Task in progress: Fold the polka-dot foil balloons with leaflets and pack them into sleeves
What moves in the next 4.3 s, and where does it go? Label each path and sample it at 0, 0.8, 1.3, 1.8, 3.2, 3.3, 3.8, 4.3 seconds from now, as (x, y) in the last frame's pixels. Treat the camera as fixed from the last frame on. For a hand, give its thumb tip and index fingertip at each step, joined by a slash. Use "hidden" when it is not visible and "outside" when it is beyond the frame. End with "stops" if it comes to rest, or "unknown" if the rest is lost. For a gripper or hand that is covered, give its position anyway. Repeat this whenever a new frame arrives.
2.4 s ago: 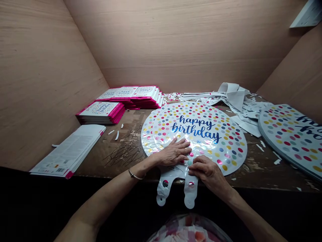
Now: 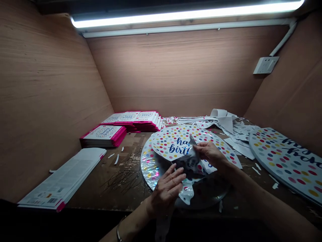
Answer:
polka-dot birthday foil balloon: (186, 145) hidden hidden (264, 113) hidden hidden hidden (218, 123)
polka-dot birthday foil balloon: hidden (190, 150) (198, 167) (211, 175) (172, 139) (175, 138) (174, 152) (183, 151)
left hand: (180, 195)/(187, 190) (159, 182)/(160, 189) (148, 171)/(151, 176) (159, 186)/(165, 185) (117, 176)/(117, 179) (112, 174)/(112, 179) (136, 183)/(140, 178) (171, 188)/(173, 180)

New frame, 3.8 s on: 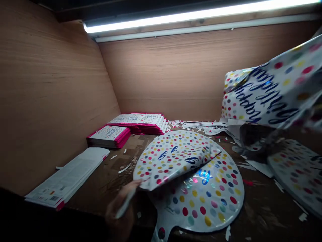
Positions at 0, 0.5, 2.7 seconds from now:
polka-dot birthday foil balloon: (176, 160) (186, 161) (201, 193)
left hand: (133, 192)/(138, 186) (169, 202)/(173, 194) (162, 181)/(167, 179)

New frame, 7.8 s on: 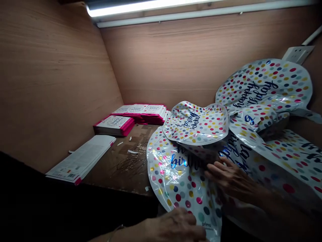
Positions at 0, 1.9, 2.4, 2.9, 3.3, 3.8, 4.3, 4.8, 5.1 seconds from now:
polka-dot birthday foil balloon: (189, 178) (234, 10) (204, 170) (202, 151) (196, 153) (200, 154) (215, 162) (199, 165) (199, 166)
left hand: outside (123, 56)/(121, 74) (158, 175)/(164, 173) (166, 145)/(159, 150) (165, 142)/(159, 146) (209, 198)/(205, 166) (217, 208)/(219, 177) (217, 218)/(214, 201) (218, 220)/(217, 208)

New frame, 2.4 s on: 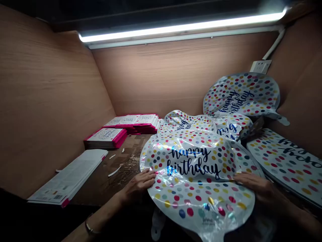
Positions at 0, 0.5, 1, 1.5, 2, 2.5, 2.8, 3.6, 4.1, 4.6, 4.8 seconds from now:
polka-dot birthday foil balloon: (196, 175) (193, 157) (189, 159) (192, 159) (204, 166) (191, 171) (191, 172) (195, 174) (189, 172) (191, 172) (192, 166)
left hand: (152, 186)/(158, 183) (159, 154)/(153, 160) (158, 151)/(153, 156) (201, 203)/(197, 171) (209, 212)/(209, 180) (209, 223)/(207, 206) (210, 224)/(210, 213) (211, 220)/(206, 208) (205, 210)/(201, 204) (205, 210)/(200, 205) (207, 213)/(205, 200)
right hand: (245, 188)/(233, 182) (230, 163)/(229, 172) (224, 160)/(228, 170) (230, 175)/(228, 163) unknown

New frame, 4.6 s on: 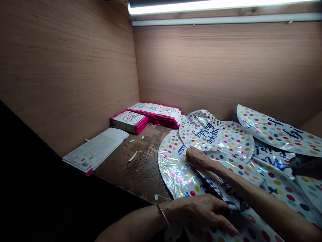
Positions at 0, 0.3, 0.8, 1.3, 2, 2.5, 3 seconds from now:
polka-dot birthday foil balloon: (219, 185) (223, 180) (235, 185) (242, 200) (230, 201) (222, 183) (224, 188)
left hand: outside/(227, 228) outside/(233, 225) (194, 193)/(193, 192) (219, 213)/(218, 181) outside (202, 171)/(204, 173) (242, 193)/(237, 199)
right hand: (189, 157)/(188, 160) (198, 147)/(197, 150) outside/(249, 235) outside (228, 178)/(221, 165) (250, 186)/(242, 168) (235, 224)/(217, 209)

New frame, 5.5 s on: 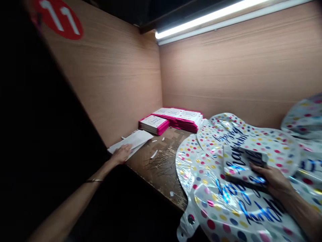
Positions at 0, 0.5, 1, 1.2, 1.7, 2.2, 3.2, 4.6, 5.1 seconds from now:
polka-dot birthday foil balloon: (244, 167) (270, 182) (314, 206) (309, 223) (303, 222) (284, 214) (271, 202) (251, 205) hidden
white printed packaging sleeve: (131, 143) (234, 197) (227, 189) (225, 187) (224, 187) (224, 185) (220, 183) (221, 188) (216, 184)
left hand: (132, 151)/(133, 148) (224, 228)/(219, 207) (268, 241)/(248, 216) (267, 241)/(248, 215) outside/(251, 219) outside/(259, 224) outside/(259, 231) (201, 199)/(203, 171) (199, 199)/(207, 172)

